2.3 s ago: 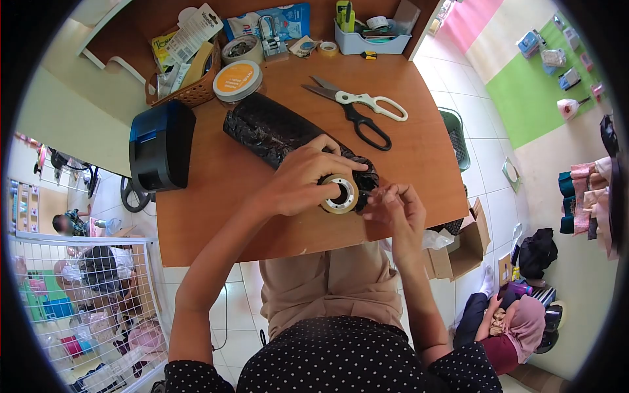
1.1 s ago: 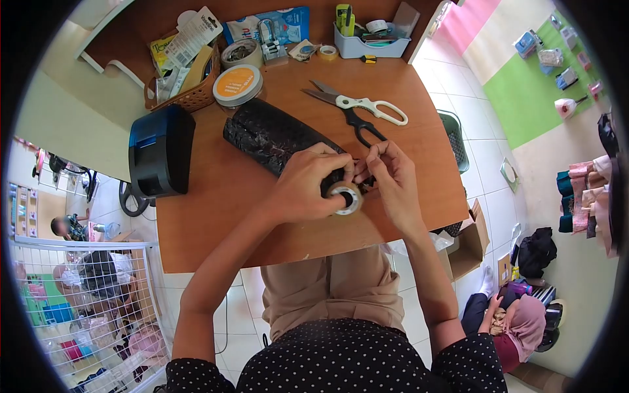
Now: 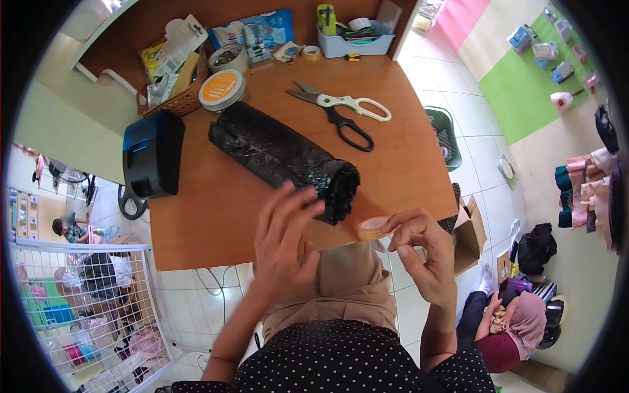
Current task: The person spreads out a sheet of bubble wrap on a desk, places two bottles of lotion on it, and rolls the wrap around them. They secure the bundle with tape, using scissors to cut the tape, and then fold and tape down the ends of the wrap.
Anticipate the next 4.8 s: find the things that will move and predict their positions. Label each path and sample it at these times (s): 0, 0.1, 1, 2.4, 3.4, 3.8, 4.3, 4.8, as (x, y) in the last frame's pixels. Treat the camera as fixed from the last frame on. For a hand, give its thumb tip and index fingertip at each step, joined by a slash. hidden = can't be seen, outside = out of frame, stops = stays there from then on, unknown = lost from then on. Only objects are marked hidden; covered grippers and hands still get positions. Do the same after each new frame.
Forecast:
black bubble wrap roll: (283, 159) (286, 160) (268, 162) (273, 171) (278, 175) (278, 175) (269, 174) (288, 181)
small clear tape roll: (374, 229) (397, 232) (336, 247) (343, 233) hidden hidden (218, 121) (218, 121)
left hand: (306, 236)/(318, 202) (315, 222)/(329, 184) (294, 213)/(293, 202) (336, 265)/(317, 228) (191, 116)/(183, 115) (204, 117)/(196, 116) (288, 246)/(263, 215) (276, 269)/(265, 244)
right hand: (396, 244)/(399, 241) (412, 245)/(414, 239) (328, 231)/(330, 223) (350, 229)/(352, 228) (214, 76)/(230, 70) (227, 82)/(245, 62) (273, 206)/(269, 147) (305, 191)/(314, 132)

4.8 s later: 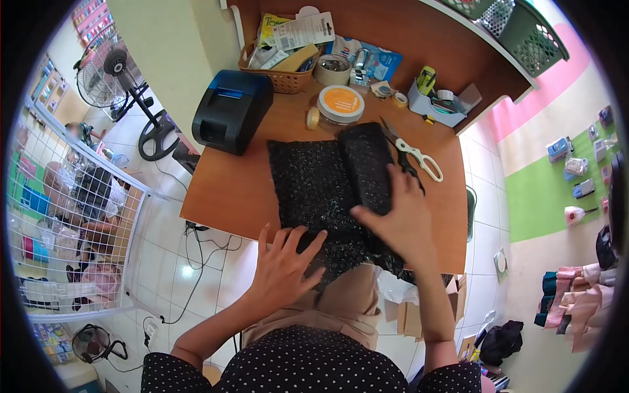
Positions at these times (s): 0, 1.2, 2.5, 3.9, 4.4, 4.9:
black bubble wrap roll: (356, 195) (359, 192) (369, 180) (360, 193) (351, 190) (369, 199)
round jar with orange and white lid: (340, 105) (340, 105) (340, 105) (340, 105) (345, 97) (329, 89)
left hand: (318, 263)/(319, 237) (362, 244)/(361, 242) (385, 196)/(376, 196) (376, 241)/(370, 228) (339, 112)/(347, 94) (377, 232)/(389, 201)
right hand: (371, 208)/(400, 166) (385, 266)/(391, 262) (375, 256)/(372, 249) (445, 234)/(466, 214) (388, 217)/(405, 176) (415, 212)/(410, 178)

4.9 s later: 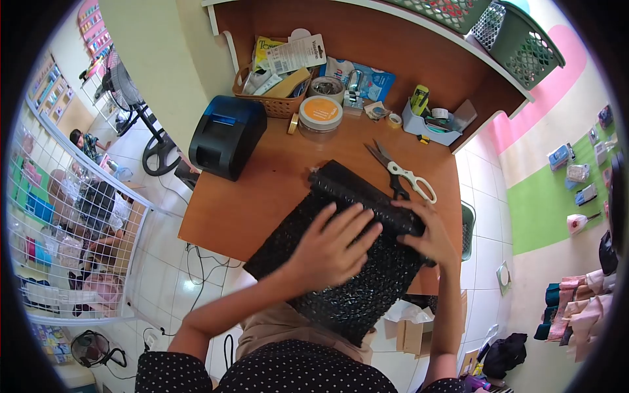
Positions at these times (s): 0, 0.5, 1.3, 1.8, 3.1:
black bubble wrap roll: (359, 224) (361, 216) (355, 213) (371, 209) (371, 198)
black and white scissors: (398, 175) (397, 168) (374, 137) (383, 140) hidden
left hand: (363, 258)/(374, 228) (367, 272)/(367, 236) (370, 279)/(368, 243) (374, 275)/(366, 243) (372, 268)/(398, 244)
right hand: (404, 237)/(399, 202) (406, 174)/(405, 171) (371, 147)/(374, 134) (392, 178)/(381, 157) (403, 137)/(393, 120)

